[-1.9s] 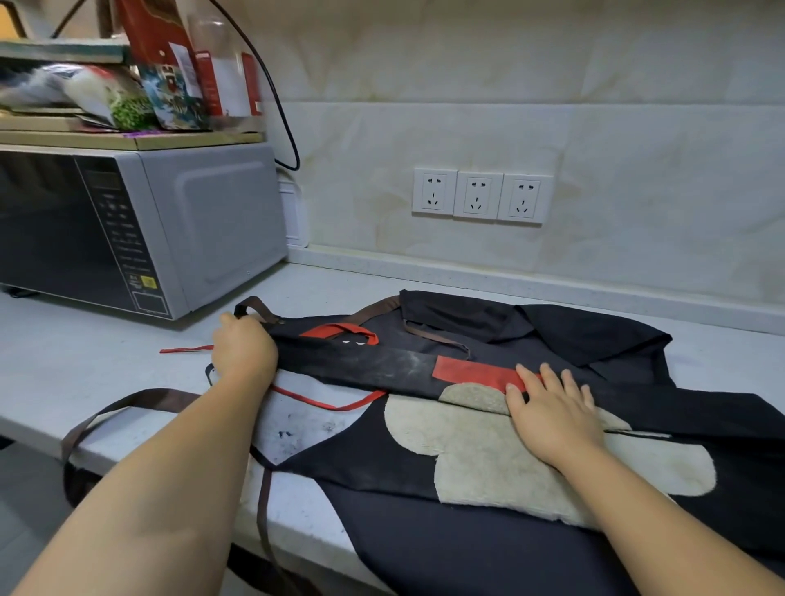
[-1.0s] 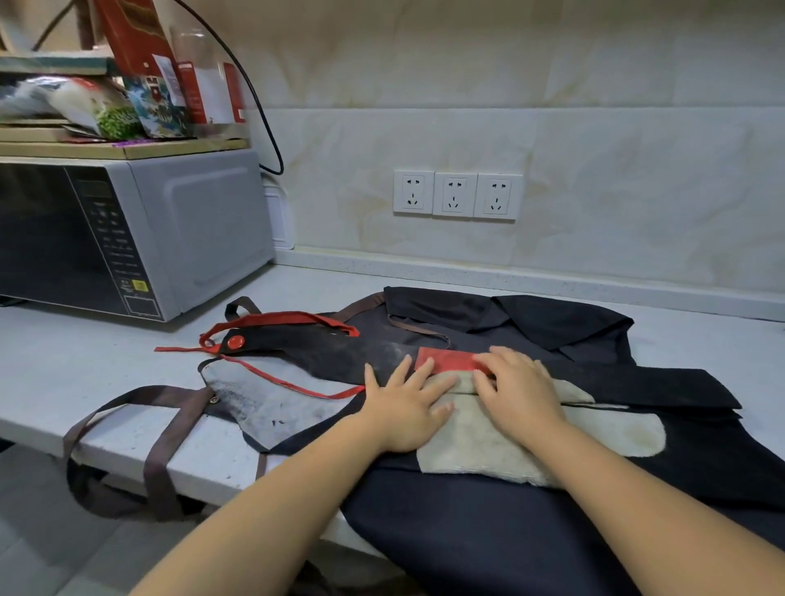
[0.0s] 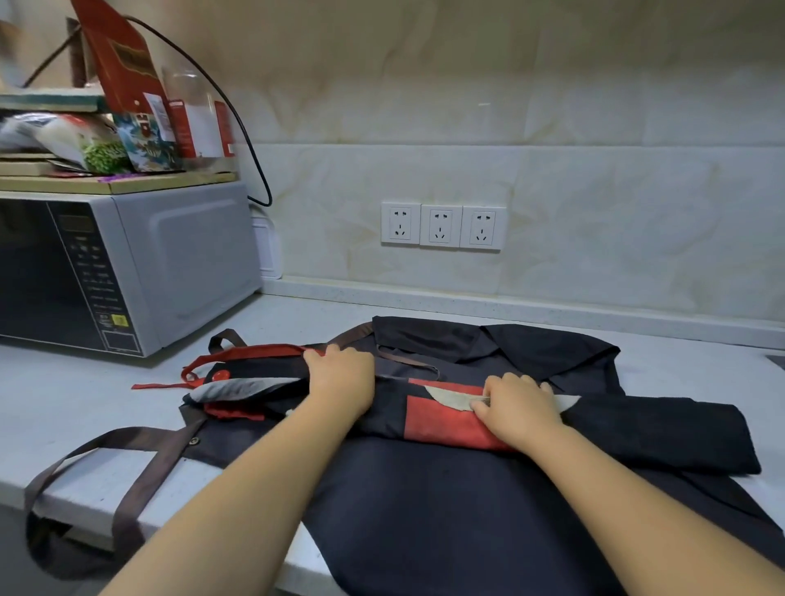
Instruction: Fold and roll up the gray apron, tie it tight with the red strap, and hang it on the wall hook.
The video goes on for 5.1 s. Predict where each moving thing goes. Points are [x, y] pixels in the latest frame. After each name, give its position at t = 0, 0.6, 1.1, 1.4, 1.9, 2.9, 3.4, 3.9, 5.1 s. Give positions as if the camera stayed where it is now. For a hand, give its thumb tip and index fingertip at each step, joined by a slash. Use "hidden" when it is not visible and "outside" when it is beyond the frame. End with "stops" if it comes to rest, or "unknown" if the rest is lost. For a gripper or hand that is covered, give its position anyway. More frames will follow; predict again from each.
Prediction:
dark gray apron with red straps and flower print: [454, 414] [451, 418] [429, 418] [427, 416] [456, 413] [437, 417] stops
left hand: [358, 375]/[363, 369] [416, 410]/[419, 387] [236, 397]/[251, 384] [209, 370]/[222, 380] [377, 388]/[390, 363] [586, 434]/[585, 416] [680, 449]/[673, 418] [674, 447]/[664, 409] [657, 433]/[667, 431]
right hand: [475, 395]/[487, 394] [429, 404]/[435, 380] [424, 408]/[433, 381] [424, 408]/[432, 381] [427, 406]/[432, 383] [679, 428]/[666, 400] [688, 429]/[724, 438] [686, 418]/[662, 411] [678, 430]/[668, 418]

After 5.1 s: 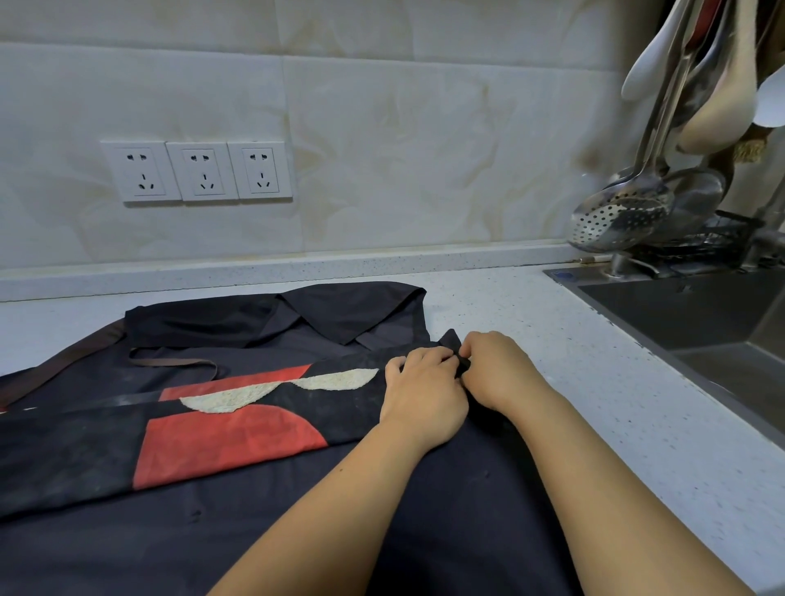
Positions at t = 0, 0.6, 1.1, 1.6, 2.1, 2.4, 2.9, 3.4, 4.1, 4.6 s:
dark gray apron with red straps and flower print: [211, 436] [211, 435] [211, 434] [213, 435] [211, 434] [206, 435] [200, 436] [191, 436] [152, 439] [136, 441]
left hand: [452, 374]/[464, 367] [445, 370]/[446, 348] [444, 375]/[443, 347] [426, 369]/[435, 359] [419, 366]/[421, 350] [405, 366]/[409, 357] [391, 364]/[404, 342] [374, 364]/[385, 332] [361, 404]/[367, 364] [337, 393]/[346, 376]
right hand: [471, 365]/[464, 354] [462, 374]/[463, 369] [468, 388]/[472, 377] [446, 373]/[436, 372] [439, 377]/[450, 365] [420, 376]/[421, 358] [407, 376]/[404, 358] [387, 367]/[390, 345] [375, 367]/[383, 356] [352, 364]/[361, 353]

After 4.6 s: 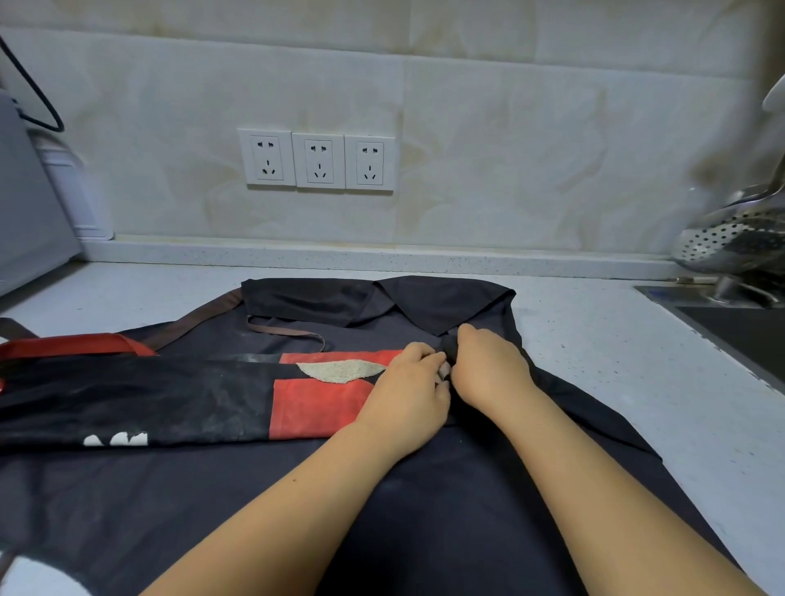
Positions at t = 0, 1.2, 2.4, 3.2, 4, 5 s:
dark gray apron with red straps and flower print: [264, 397] [216, 398] [200, 399] [202, 398] [191, 397] [183, 395]
left hand: [441, 380]/[445, 366] [407, 380]/[421, 371] [401, 399]/[404, 326] [405, 395]/[377, 347] [339, 379]/[351, 357] [306, 382]/[314, 331]
right hand: [455, 355]/[463, 345] [421, 349]/[421, 338] [389, 357]/[394, 331] [390, 371]/[405, 366] [357, 357]/[370, 359] [313, 371]/[325, 377]

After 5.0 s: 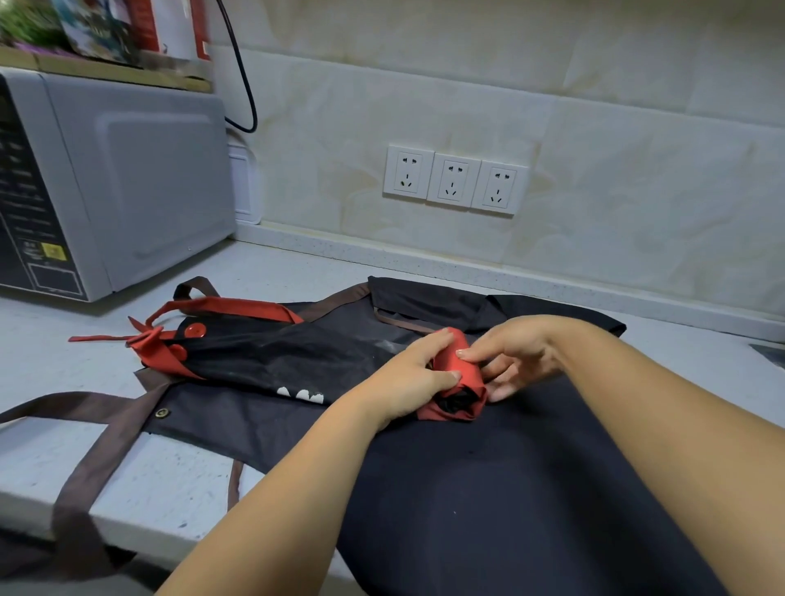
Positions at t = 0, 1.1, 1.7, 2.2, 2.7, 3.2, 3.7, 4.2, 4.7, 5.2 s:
dark gray apron with red straps and flower print: [343, 366] [334, 367] [441, 377] [439, 370] [448, 376] [449, 387] [432, 383] [431, 384] [435, 384] [441, 383]
left hand: [454, 374]/[458, 332] [434, 363]/[419, 378] [431, 376]/[450, 369] [450, 363]/[441, 364] [448, 356]/[431, 371] [435, 361]/[427, 377] [433, 364]/[404, 366] [438, 366]/[411, 351] [422, 359]/[418, 361] [406, 354]/[412, 365]
right hand: [455, 366]/[458, 374] [415, 342]/[416, 330] [474, 363]/[476, 371] [461, 337]/[462, 358] [459, 356]/[465, 379] [431, 353]/[445, 358] [412, 333]/[403, 341] [420, 306]/[415, 313] [377, 314]/[352, 320] [426, 329]/[438, 343]

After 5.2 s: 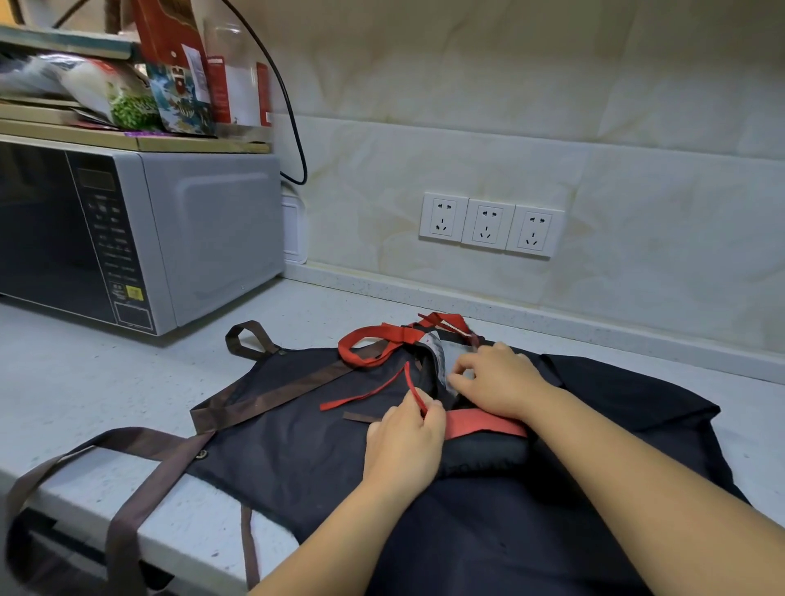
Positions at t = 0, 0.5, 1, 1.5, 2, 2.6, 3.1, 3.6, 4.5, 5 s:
dark gray apron with red straps and flower print: [469, 430] [470, 432] [469, 432] [468, 430] [468, 429] [456, 422] [471, 408] [474, 396] [471, 368] [471, 365]
left hand: [433, 399]/[438, 410] [428, 400]/[437, 405] [426, 400]/[436, 403] [423, 401]/[428, 407] [424, 398]/[427, 407] [397, 388]/[412, 402] [447, 387]/[458, 355] [466, 370]/[454, 367] [462, 339]/[461, 351] [465, 333]/[463, 333]
right hand: [455, 373]/[467, 388] [478, 388]/[472, 361] [491, 378]/[491, 359] [512, 347]/[511, 327] [617, 440]/[599, 424] [461, 435]/[453, 403] [465, 401]/[478, 393] [497, 378]/[504, 377] [509, 350]/[509, 358] [502, 356]/[512, 349]

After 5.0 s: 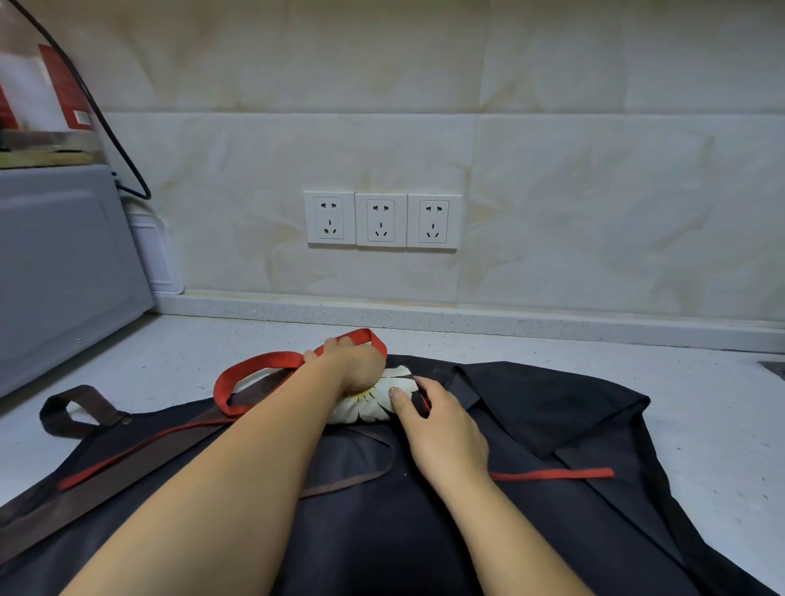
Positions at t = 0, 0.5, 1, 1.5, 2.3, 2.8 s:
dark gray apron with red straps and flower print: [374, 393] [374, 396] [363, 397] [339, 396] [275, 365] [256, 366]
left hand: [366, 355]/[369, 351] [374, 356]/[367, 365] [381, 433]/[364, 378] [378, 424]/[332, 369] [282, 330]/[310, 338] [284, 337]/[276, 330]
right hand: [399, 382]/[417, 367] [393, 393]/[409, 376] [389, 396]/[403, 388] [447, 356]/[449, 324] [341, 388]/[335, 422] [378, 376]/[402, 412]

